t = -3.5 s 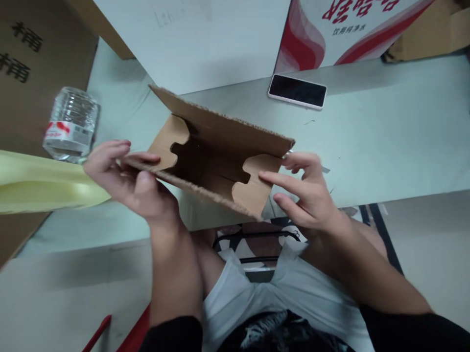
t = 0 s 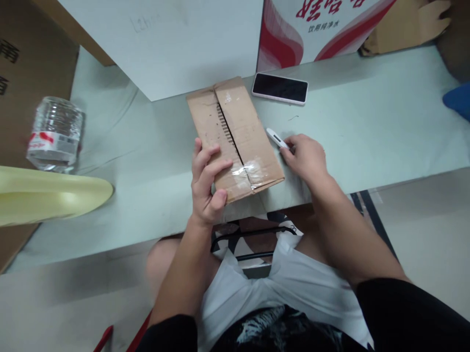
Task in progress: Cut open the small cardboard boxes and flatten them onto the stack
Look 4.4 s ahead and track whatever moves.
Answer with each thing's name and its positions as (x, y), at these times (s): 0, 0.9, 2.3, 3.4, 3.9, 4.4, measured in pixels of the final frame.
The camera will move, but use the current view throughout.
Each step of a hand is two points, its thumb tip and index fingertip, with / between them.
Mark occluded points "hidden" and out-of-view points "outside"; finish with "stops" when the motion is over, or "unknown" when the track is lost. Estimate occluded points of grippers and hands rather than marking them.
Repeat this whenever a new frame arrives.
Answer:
small brown cardboard box: (235, 140) (232, 141) (237, 134) (237, 198) (247, 184) (252, 208)
white utility knife: (281, 143) (328, 206) (381, 170) hidden hidden hidden
left hand: (224, 192)/(232, 165) (225, 192)/(234, 164) (241, 202)/(204, 153) (175, 165)/(202, 170) (164, 163)/(204, 167) (171, 208)/(206, 186)
right hand: (283, 148)/(284, 148) (278, 187)/(274, 191) (406, 145)/(371, 165) (295, 180)/(268, 162) (298, 161)/(278, 131) (301, 163)/(277, 140)

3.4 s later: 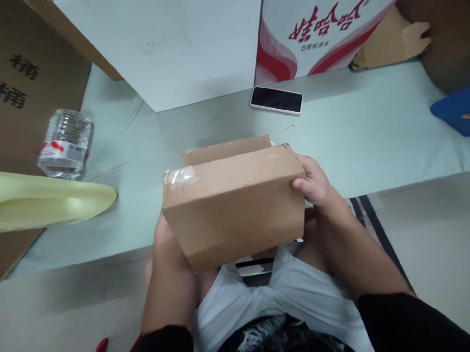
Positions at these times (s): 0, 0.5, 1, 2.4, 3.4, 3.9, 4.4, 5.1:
small brown cardboard box: (235, 203) (244, 190) (249, 213) (229, 164) (212, 161) (210, 180) (317, 101) outside
left hand: (177, 173)/(202, 176) (166, 171)/(204, 174) (172, 213)/(206, 192) (159, 165)/(175, 170) (143, 173)/(172, 161) (108, 181)/(140, 158) unknown
right hand: (289, 186)/(265, 169) (292, 168)/(274, 140) (294, 170)/(273, 149) (271, 163)/(277, 140) (236, 210)/(240, 208) (294, 143)/(286, 141) unknown

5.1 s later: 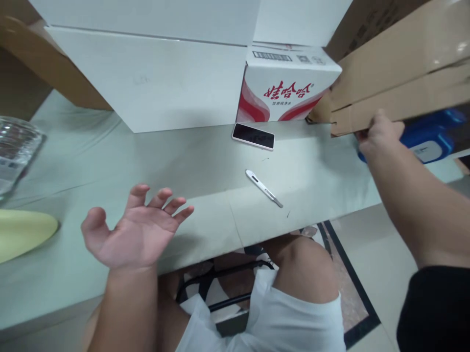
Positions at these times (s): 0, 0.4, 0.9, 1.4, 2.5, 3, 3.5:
small brown cardboard box: (400, 73) (337, 122) stops
small brown cardboard box: (59, 68) (59, 68) (59, 68) outside (227, 270) (228, 217) (200, 244)
left hand: (89, 207)/(140, 192) (86, 207)/(138, 196) outside/(22, 230) outside (33, 235)/(99, 205) (85, 210)/(122, 199) (148, 202)/(145, 187)
right hand: (372, 115)/(381, 119) (320, 138)/(322, 139) (191, 154)/(186, 147) (38, 114)/(31, 108) (277, 246)/(266, 258) (254, 236)/(241, 222) (257, 245)/(252, 223)

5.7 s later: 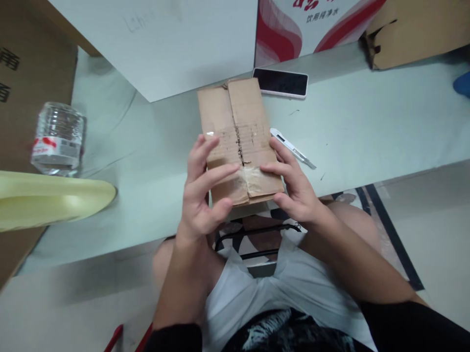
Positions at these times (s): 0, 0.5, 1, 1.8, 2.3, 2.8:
white utility knife: (292, 148) (289, 145) (342, 120) (338, 225) (318, 226) (332, 221)
left hand: (230, 200)/(238, 169) (233, 192)/(238, 172) (234, 192)/(238, 172) (256, 189)/(252, 165) (255, 190)/(253, 169) (255, 190)/(253, 170)
right hand: (271, 200)/(254, 170) (292, 155)/(294, 141) (318, 129)/(319, 134) (285, 189)/(277, 198) (273, 181)/(272, 191) (279, 183)/(279, 193)

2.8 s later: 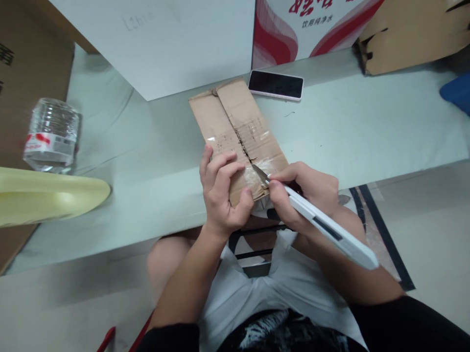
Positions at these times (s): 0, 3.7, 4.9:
small brown cardboard box: (237, 143) hidden (239, 156)
right hand: (271, 182)/(271, 192) (309, 142)/(302, 127) (246, 203)/(248, 197)

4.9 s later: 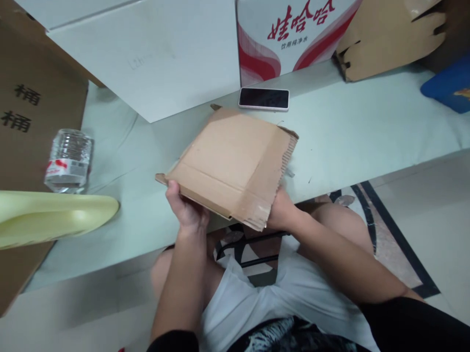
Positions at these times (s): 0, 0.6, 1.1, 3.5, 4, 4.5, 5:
small brown cardboard box: (231, 166) (199, 170) (209, 187) (366, 18) stops
small brown cardboard box: (77, 66) (77, 66) (77, 66) (77, 66) (77, 66) (79, 97) (137, 145)
left hand: (167, 180)/(191, 166) (126, 194)/(150, 181) (114, 187)/(133, 157) (126, 187)/(162, 182) (25, 216)/(89, 203) (30, 200)/(73, 192) (69, 187)/(89, 187)
right hand: (243, 209)/(245, 204) (258, 210)/(248, 215) (274, 164)/(273, 157) (342, 76)/(338, 77) (179, 141)/(176, 139) (81, 109)/(70, 107) (152, 139)/(150, 141)

